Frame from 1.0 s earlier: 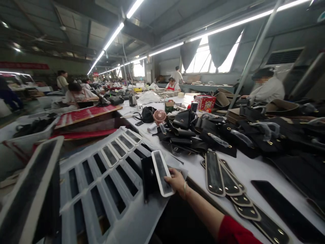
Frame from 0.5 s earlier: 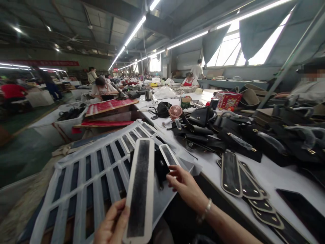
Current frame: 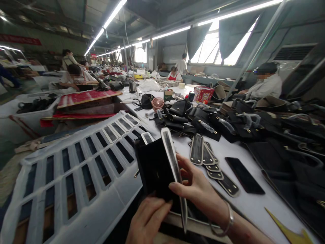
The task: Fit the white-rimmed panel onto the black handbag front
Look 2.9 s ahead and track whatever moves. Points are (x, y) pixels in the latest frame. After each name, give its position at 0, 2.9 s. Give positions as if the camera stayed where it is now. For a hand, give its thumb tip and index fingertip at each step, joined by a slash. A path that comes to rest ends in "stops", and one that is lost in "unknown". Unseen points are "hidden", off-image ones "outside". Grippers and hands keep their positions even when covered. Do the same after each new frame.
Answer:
white-rimmed long panel: (174, 175) (195, 239)
black handbag: (154, 173) (174, 211)
right hand: (171, 184)/(171, 157) (185, 243)/(171, 229)

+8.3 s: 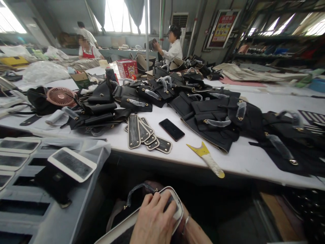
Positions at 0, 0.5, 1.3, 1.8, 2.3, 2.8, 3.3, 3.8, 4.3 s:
white-rimmed long panel: (142, 222) (140, 222) (154, 221) (152, 218) (153, 211) (154, 213) (154, 213) (153, 215) (149, 221)
black handbag: (133, 207) (130, 207) (132, 197) (130, 192) (133, 189) (132, 191) (131, 190) (130, 192) (127, 195)
left hand: (174, 215)/(175, 206) (178, 217)/(179, 208) (164, 191)/(172, 187) (167, 191)/(173, 189) (166, 193)/(177, 192) (166, 193)/(175, 195) (166, 193)/(175, 195) (164, 192)/(175, 196) (162, 195)/(172, 189)

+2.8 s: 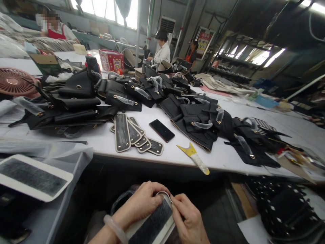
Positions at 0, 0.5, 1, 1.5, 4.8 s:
white-rimmed long panel: (151, 222) (151, 222) (150, 224) (145, 232) outside
black handbag: (124, 202) (123, 201) (122, 203) (116, 207) outside
left hand: (163, 197)/(172, 198) (163, 198)/(172, 198) (161, 197)/(172, 199) (159, 200)/(167, 192) unknown
right hand: (172, 204)/(164, 201) (168, 195)/(165, 209) (167, 198)/(174, 212) (165, 205)/(175, 206) outside

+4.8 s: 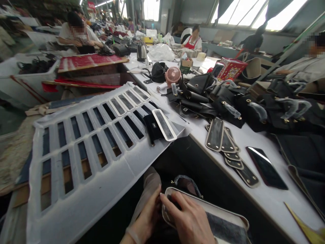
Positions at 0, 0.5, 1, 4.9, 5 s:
white-rimmed long panel: (206, 218) (201, 214) (205, 216) (222, 221) (217, 217)
black handbag: (188, 191) (182, 190) (183, 189) (206, 193) (187, 188)
right hand: (171, 210)/(160, 196) (171, 211)/(161, 197) (174, 217)/(163, 200) unknown

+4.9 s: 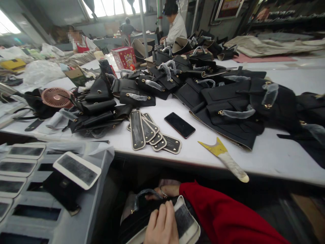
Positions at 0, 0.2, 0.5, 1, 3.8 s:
white-rimmed long panel: (165, 229) (156, 237) outside outside outside
black handbag: (142, 217) (136, 219) (146, 212) (140, 219) (115, 240)
left hand: (167, 216)/(173, 206) (162, 219)/(173, 205) (143, 237)/(148, 218) outside unknown

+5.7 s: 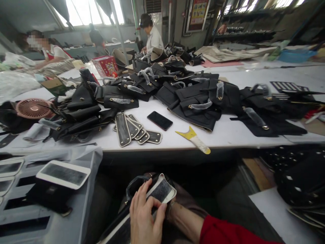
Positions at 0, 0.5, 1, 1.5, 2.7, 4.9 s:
white-rimmed long panel: (140, 211) (140, 209) (138, 220) (137, 224) (136, 222) (151, 200)
black handbag: (133, 200) (132, 198) (131, 203) (134, 202) (132, 209) (162, 208)
left hand: (159, 203)/(161, 210) (159, 202)/(160, 211) (158, 203)/(160, 208) (155, 214)/(159, 213) outside (161, 160)/(171, 162)

